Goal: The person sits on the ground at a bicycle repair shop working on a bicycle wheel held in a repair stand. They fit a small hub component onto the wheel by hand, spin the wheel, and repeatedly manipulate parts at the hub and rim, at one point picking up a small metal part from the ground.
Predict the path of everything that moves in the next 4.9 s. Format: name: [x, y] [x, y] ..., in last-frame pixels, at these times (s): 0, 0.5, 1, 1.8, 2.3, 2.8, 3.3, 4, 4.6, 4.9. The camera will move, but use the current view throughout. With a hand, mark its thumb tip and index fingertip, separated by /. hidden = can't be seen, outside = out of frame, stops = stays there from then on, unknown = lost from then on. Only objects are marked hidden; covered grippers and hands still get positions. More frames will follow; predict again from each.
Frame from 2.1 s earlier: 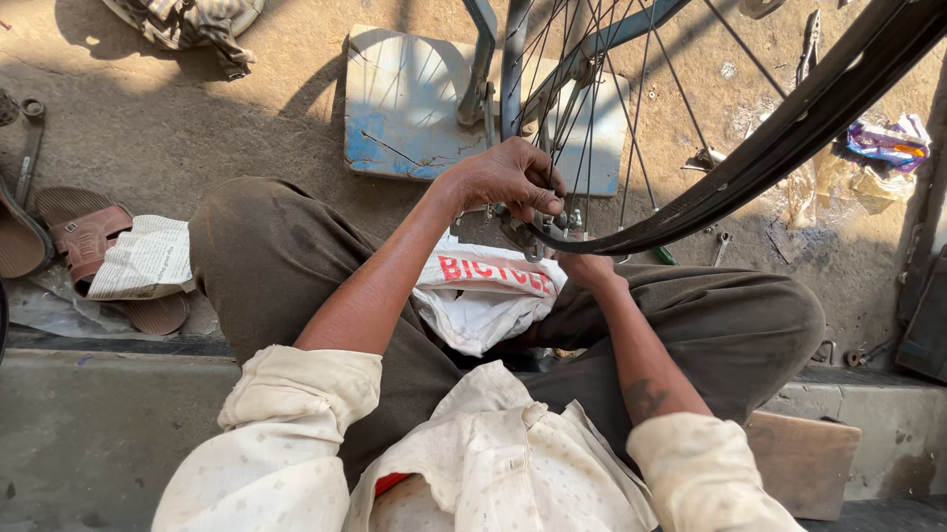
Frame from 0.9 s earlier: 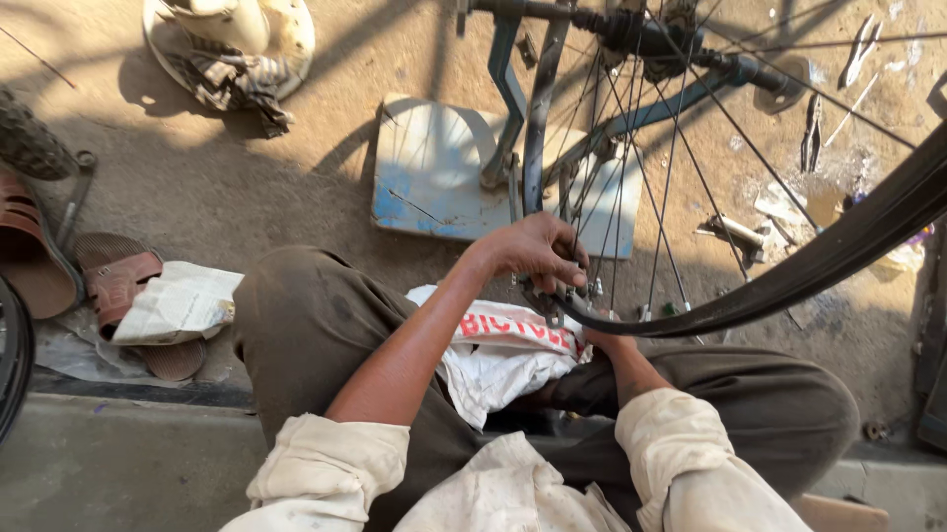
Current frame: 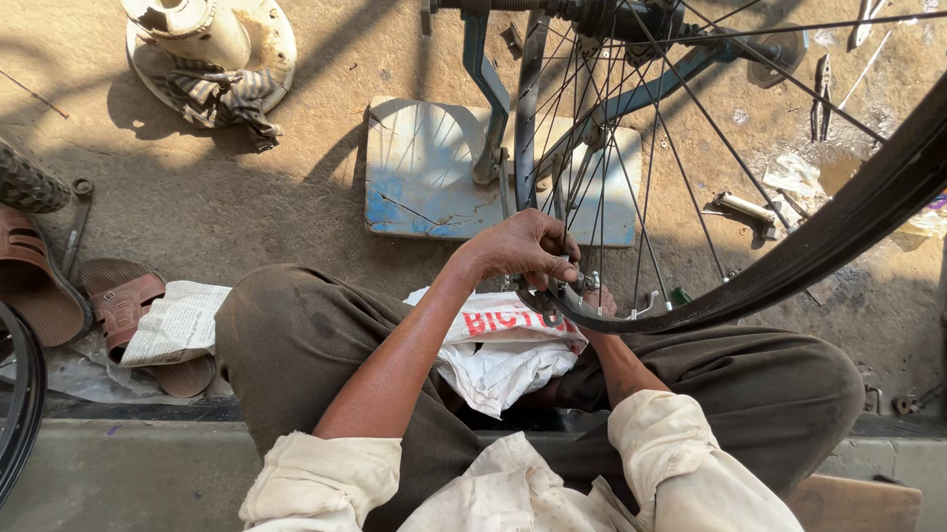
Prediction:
black spoked bicycle wheel: [688, 126] [683, 128] [691, 137] [687, 129] [679, 117] [677, 114] [683, 107] [678, 129] [680, 107] [698, 59]
left hand: [574, 278]/[574, 257] [577, 286]/[576, 263] [570, 283]/[568, 263] [563, 281]/[564, 265] [559, 268]/[562, 253] [554, 267]/[562, 246] [553, 266]/[559, 246] [548, 272]/[558, 250] [578, 253]/[539, 252] [572, 243]/[546, 248]
right hand: [556, 287]/[568, 277] [564, 280]/[578, 278] [577, 289]/[580, 291] [562, 286]/[578, 278] [619, 237]/[624, 227] [647, 267]/[644, 258] [614, 273]/[615, 261] [615, 293]/[614, 282] [582, 281]/[569, 269] [565, 265]/[562, 260]

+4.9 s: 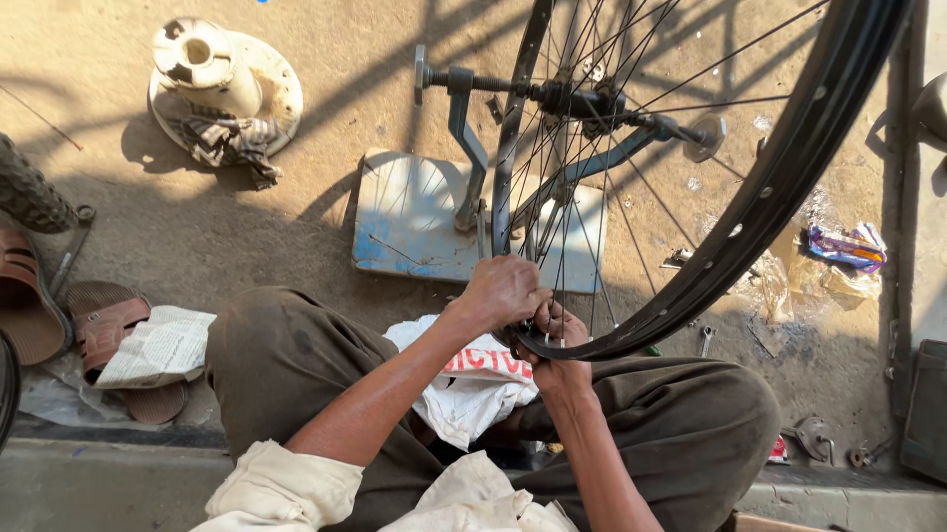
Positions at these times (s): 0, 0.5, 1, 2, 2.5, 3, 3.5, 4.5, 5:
black spoked bicycle wheel: [651, 140] [643, 107] [635, 147] [634, 180] [633, 194] [627, 210] [637, 210] [621, 204] [632, 217]
small round metal spoke wrench: [545, 313] [549, 317] [531, 309] [539, 295] [611, 301] hidden hidden [717, 409] hidden
left hand: [548, 290]/[525, 294] [540, 316]/[556, 303] [532, 309]/[515, 294] [531, 292]/[518, 260] [510, 220]/[491, 212] [485, 274]/[479, 298] [482, 276]/[478, 308] [481, 275]/[484, 310] [481, 275]/[487, 306]
right hand: [541, 309]/[539, 305] [580, 329]/[555, 312] [543, 317]/[536, 304] [520, 307]/[527, 282] [619, 308]/[617, 290] [739, 292]/[739, 279] [522, 418]/[517, 403] [756, 374]/[726, 329] [541, 408]/[536, 381]

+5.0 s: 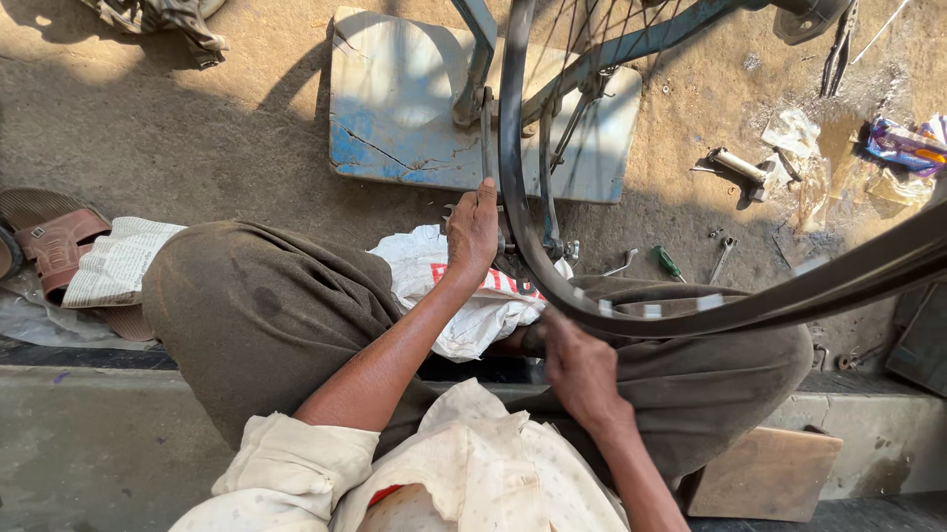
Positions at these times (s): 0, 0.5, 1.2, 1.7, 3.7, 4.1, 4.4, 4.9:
black spoked bicycle wheel: [681, 118] [676, 111] [690, 58] [716, 9] outside outside [713, 25] [696, 37]
left hand: [487, 179]/[493, 213] [489, 176]/[491, 208] [495, 163]/[492, 193] [479, 154]/[482, 176] outside [442, 238]/[449, 206] [481, 170]/[468, 171] [488, 170]/[491, 186]
right hand: [548, 330]/[544, 302] [517, 335]/[515, 320] [546, 311]/[547, 295] [677, 268]/[668, 248] [672, 289]/[685, 257] [668, 269]/[684, 227] [789, 198]/[792, 156] [538, 291]/[548, 274]

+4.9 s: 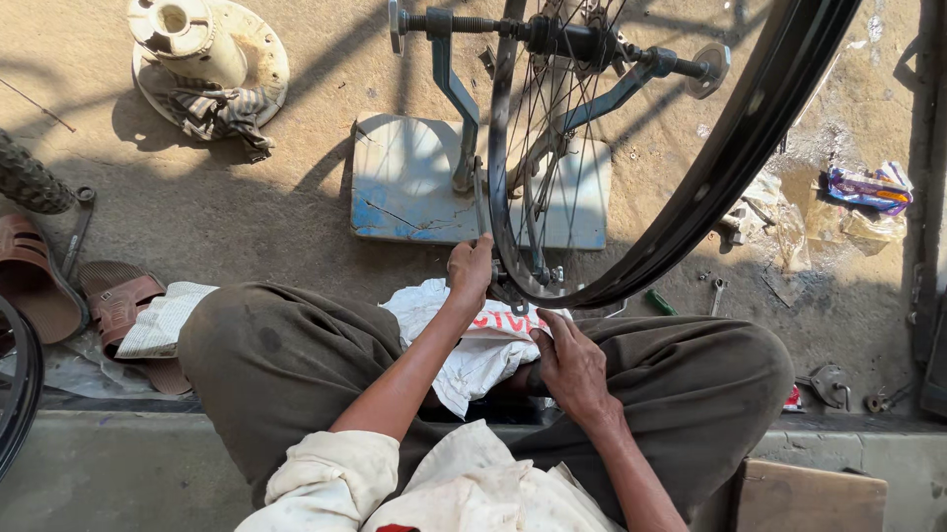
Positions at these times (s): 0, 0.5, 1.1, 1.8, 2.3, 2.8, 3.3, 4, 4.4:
black spoked bicycle wheel: [636, 111] [640, 125] [639, 149] [625, 143] [643, 151] [639, 145] [634, 142] [636, 128] [629, 115]
right hand: [537, 331]/[545, 315] [529, 361]/[541, 340] [537, 348]/[544, 329] [655, 298]/[655, 265] [536, 360]/[532, 338] [543, 361]/[544, 341] [553, 337]/[564, 310] [547, 310]/[545, 285] [574, 313]/[583, 289]

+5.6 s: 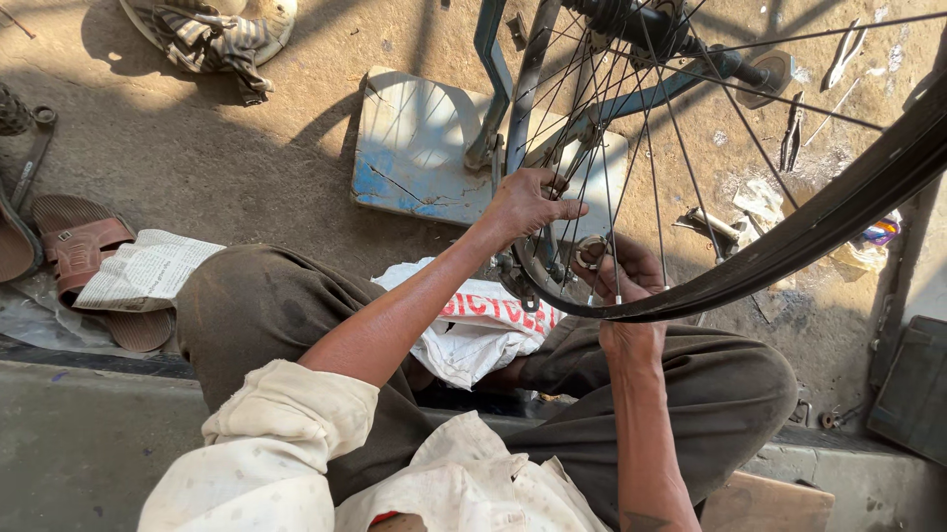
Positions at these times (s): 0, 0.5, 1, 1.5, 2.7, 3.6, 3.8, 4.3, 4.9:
small round metal spoke wrench: [592, 250] [573, 236] [564, 232] [577, 225] [545, 264] [563, 236] [564, 234] [560, 231] [547, 258]
left hand: [585, 214]/[562, 189] [579, 209]/[557, 189] [574, 205]/[550, 225] [572, 214]/[563, 227] [557, 256]/[554, 250] [566, 218]/[558, 228] [567, 214]/[562, 222] [568, 220]/[567, 212] [555, 248]/[556, 247]
right hand: [606, 258]/[610, 237] [588, 238]/[594, 217] [581, 231]/[582, 218] [595, 228]/[593, 212] [559, 260]/[565, 244] [588, 233]/[583, 223] [590, 231]/[582, 224] [568, 240]/[578, 209] [556, 257]/[560, 249]

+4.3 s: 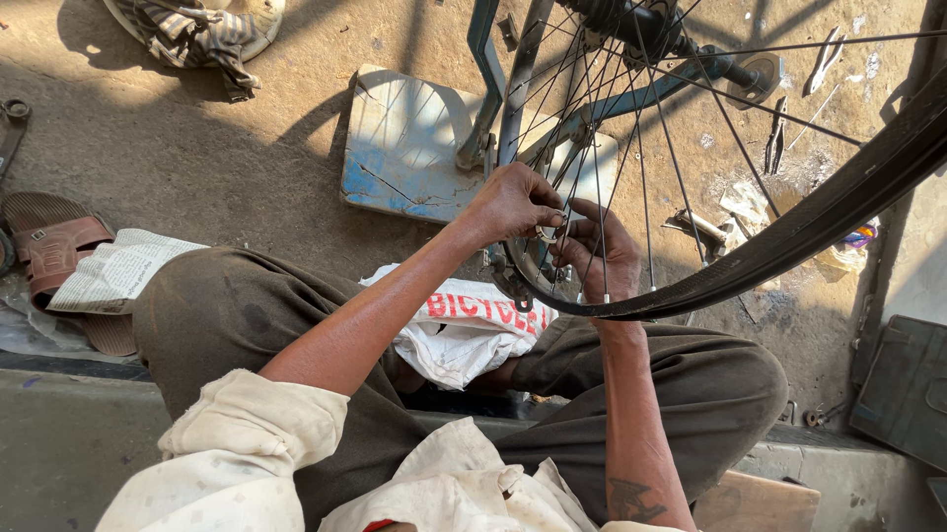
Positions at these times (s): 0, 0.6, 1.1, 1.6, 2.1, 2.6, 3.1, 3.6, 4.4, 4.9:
small round metal spoke wrench: [553, 229] [540, 256] [536, 264] [541, 258] [542, 272] [546, 257] [545, 262] [553, 249] [545, 257] [541, 253]
left hand: [561, 219]/[560, 211] [548, 247]/[549, 246] [557, 257]/[544, 256] [555, 251]/[548, 241] [554, 251]/[547, 251] [541, 269]/[561, 253] [557, 264]/[531, 243] [566, 230]/[525, 198] [587, 247]/[554, 216] [554, 184]/[558, 226]
right hand: [562, 239]/[571, 207] [550, 256]/[553, 247] [552, 266]/[554, 252] [558, 262]/[558, 248] [556, 256]/[545, 247] [554, 266]/[549, 245] [553, 270]/[555, 245] [560, 253]/[566, 233] [554, 255]/[559, 243] [546, 260]/[550, 244]

